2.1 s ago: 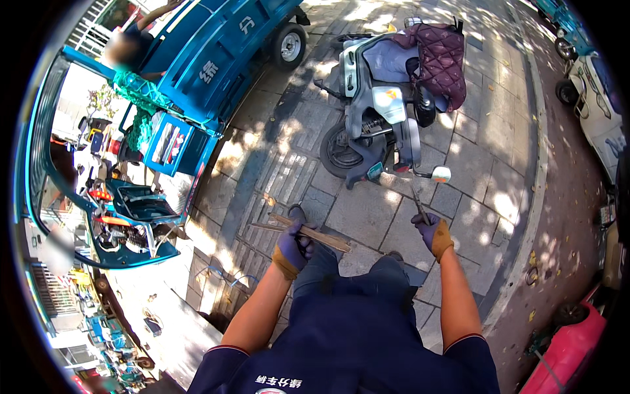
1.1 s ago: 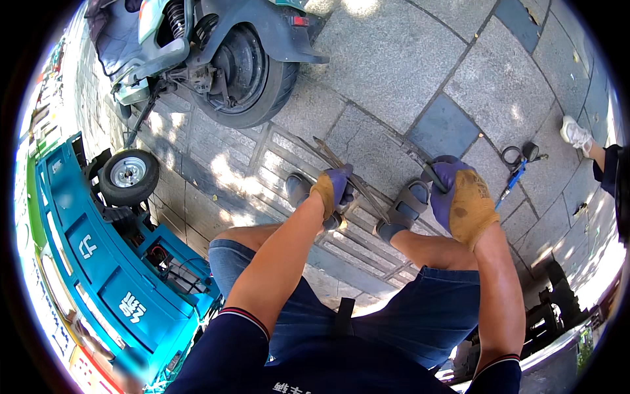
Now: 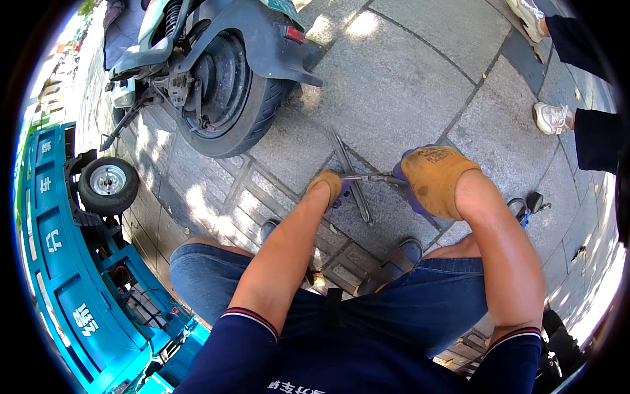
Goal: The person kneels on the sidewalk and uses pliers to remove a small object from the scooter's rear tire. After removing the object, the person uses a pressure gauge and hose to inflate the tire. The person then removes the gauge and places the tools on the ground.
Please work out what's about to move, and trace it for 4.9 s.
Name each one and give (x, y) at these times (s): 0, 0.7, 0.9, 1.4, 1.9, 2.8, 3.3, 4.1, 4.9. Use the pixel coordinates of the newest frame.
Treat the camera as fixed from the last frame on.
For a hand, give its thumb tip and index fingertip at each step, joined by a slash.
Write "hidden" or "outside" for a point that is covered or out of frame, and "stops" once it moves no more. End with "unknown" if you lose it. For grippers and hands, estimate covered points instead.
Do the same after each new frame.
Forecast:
pliers with dark handles: (379, 178) (361, 146) (355, 150) (300, 196) (300, 194) (301, 192) (272, 111) (259, 121) (255, 128)
left hand: (346, 185)/(343, 190) (249, 161)/(243, 173) (237, 149)/(232, 152) (231, 152)/(225, 155) (235, 151)/(227, 161) (219, 146)/(210, 138) (231, 144)/(225, 139) (240, 134)/(229, 129) (252, 135)/(231, 139)
right hand: (422, 189)/(417, 183) (392, 158)/(395, 156) (393, 162)/(394, 159) (345, 214)/(341, 209) (355, 238)/(348, 226) (348, 210)/(347, 207) (301, 133)/(299, 118) (280, 146)/(282, 138) (274, 159)/(273, 150)

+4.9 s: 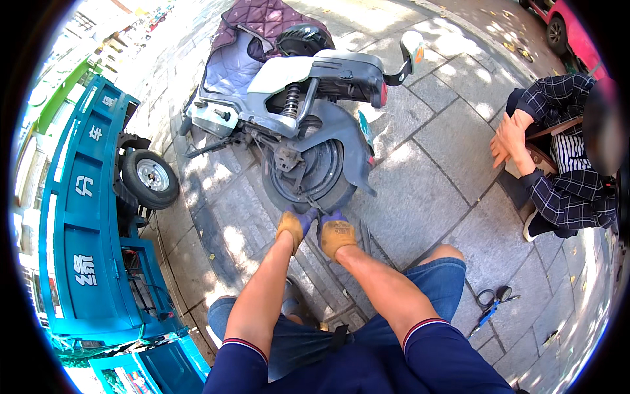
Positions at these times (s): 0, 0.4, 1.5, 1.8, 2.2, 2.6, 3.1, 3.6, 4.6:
pliers with dark handles: (317, 207) (314, 208) (323, 205) (309, 211) (309, 209) (326, 201) (331, 200) (334, 203) (314, 225)
left hand: (314, 211)/(293, 207) (311, 210)/(291, 208) (326, 207)/(340, 214) (310, 215)/(326, 219) (311, 207)/(318, 220) (299, 202)/(291, 202) (309, 200)/(304, 199) (314, 198)/(310, 197) (283, 232)/(281, 233)
right hand: (325, 232)/(324, 226) (326, 233)/(326, 228) (327, 229)/(328, 224) (319, 236)/(319, 230) (320, 234)/(321, 227) (340, 217)/(340, 217) (346, 219)/(346, 215) (336, 220)/(343, 218) (315, 239)/(320, 237)

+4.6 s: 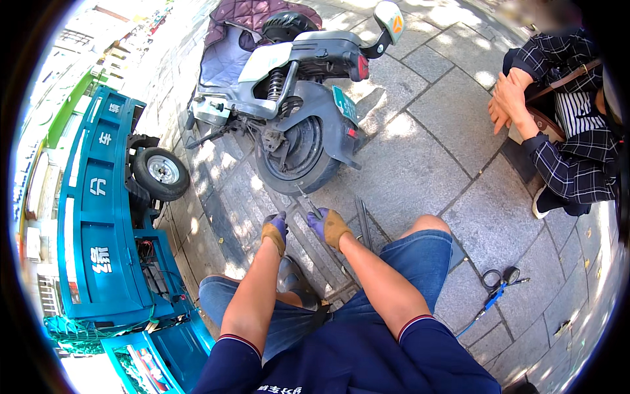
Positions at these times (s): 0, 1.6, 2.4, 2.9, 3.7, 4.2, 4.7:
pliers with dark handles: (310, 204) (286, 186) (285, 192) (284, 195) (316, 261) stops
flat steel tire lever: (364, 224) (364, 224) (364, 224) (364, 224) (364, 224) (366, 224) (328, 221)
left hand: (281, 212)/(280, 213) (307, 180)/(309, 172) (308, 180)/(309, 174) (307, 181)/(308, 172) (299, 181)/(303, 171) (303, 180)/(305, 171) (310, 179)/(310, 171)
right hand: (307, 216)/(314, 215) (310, 190)/(322, 190) (301, 195)/(311, 194) (304, 200)/(317, 203) (374, 260)/(380, 259) (366, 249)/(367, 241) (334, 248)/(340, 232)

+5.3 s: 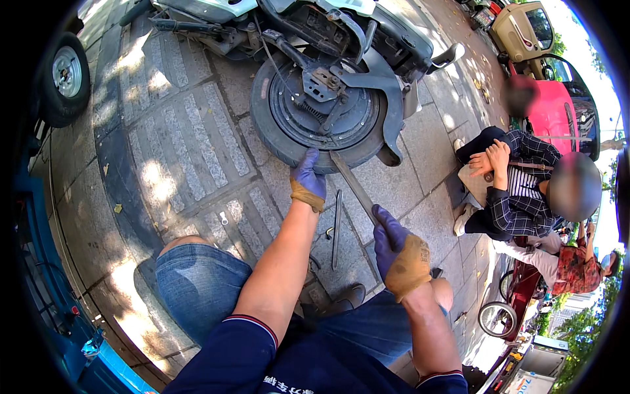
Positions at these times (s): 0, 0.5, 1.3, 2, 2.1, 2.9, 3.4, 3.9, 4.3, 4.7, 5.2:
flat steel tire lever: (359, 194) (338, 194) (355, 186) (333, 190) (332, 188) (344, 178) (348, 187) (341, 196) (336, 185) (346, 177) (360, 196)
left hand: (314, 151)/(307, 140) (313, 151)/(310, 141) (316, 150)/(309, 142) (313, 150)/(312, 139) (312, 150)/(311, 137) (320, 152)/(313, 147) (305, 144)/(296, 133) (307, 148)/(297, 136) (312, 149)/(300, 138) (315, 151)/(302, 143) (308, 146)/(297, 135)
right hand: (381, 231)/(380, 210) (344, 239)/(346, 219) (373, 219)/(372, 203) (335, 232)/(340, 211) (332, 231)/(338, 209) (360, 213)/(361, 197) (363, 224)/(363, 203) (361, 242)/(361, 220) (356, 228)/(356, 207) (370, 208)/(367, 194) (381, 234)/(381, 217)

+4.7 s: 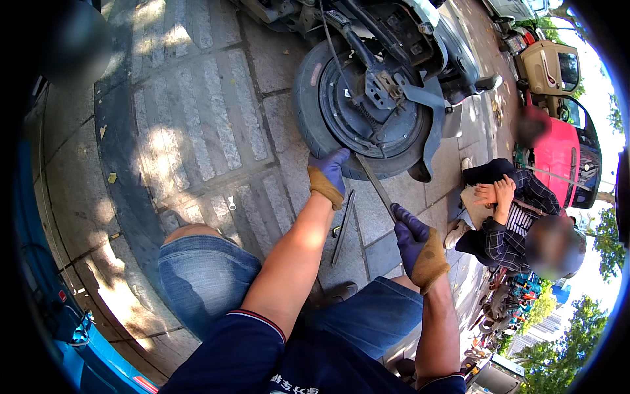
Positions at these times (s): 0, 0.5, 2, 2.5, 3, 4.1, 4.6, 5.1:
pliers with dark handles: (319, 257) (319, 257) (319, 257) (319, 257) (321, 254) (323, 252) (304, 241) (386, 231)
flat steel tire lever: (380, 190) (389, 209) (394, 208) (380, 234) (360, 239) stops
left hand: (345, 149)/(330, 135) (341, 144)/(328, 127) (340, 143)/(331, 129) (336, 140)/(335, 130) (333, 138)/(331, 131) (304, 112)/(310, 106) (334, 136)/(332, 128) (331, 137)/(331, 134)
right hand: (397, 225)/(395, 209) (401, 250)/(402, 232) (406, 247)/(409, 229) (382, 254)/(384, 254) (318, 240)/(321, 239) (376, 162)/(368, 162) (291, 252)/(294, 244) (348, 230)/(340, 223)

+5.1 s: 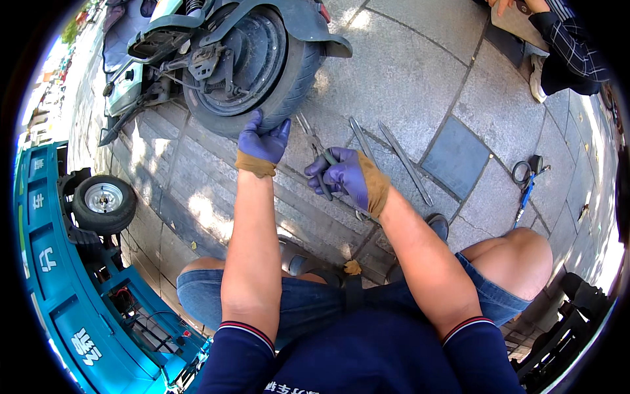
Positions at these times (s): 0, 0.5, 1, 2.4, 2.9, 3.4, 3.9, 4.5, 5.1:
pliers with dark handles: (319, 153) (273, 121) (265, 119) (247, 108) (256, 123) (235, 138) (244, 123) (232, 119) (222, 114)
left hand: (256, 110)/(264, 105) (254, 120)/(271, 115) (258, 119)/(275, 115) (279, 111)/(278, 109) (274, 107)/(272, 110) (274, 111)/(285, 108) (266, 118)/(277, 115) (276, 112)/(274, 109) (278, 107)/(273, 107)
right hand: (326, 173)/(313, 171) (283, 114)/(271, 142) (283, 118)/(268, 145) (277, 104)/(296, 110) (302, 135)/(311, 131) (296, 128)/(278, 139) (292, 119)/(285, 139) (280, 110)/(293, 124) (266, 112)/(282, 108)

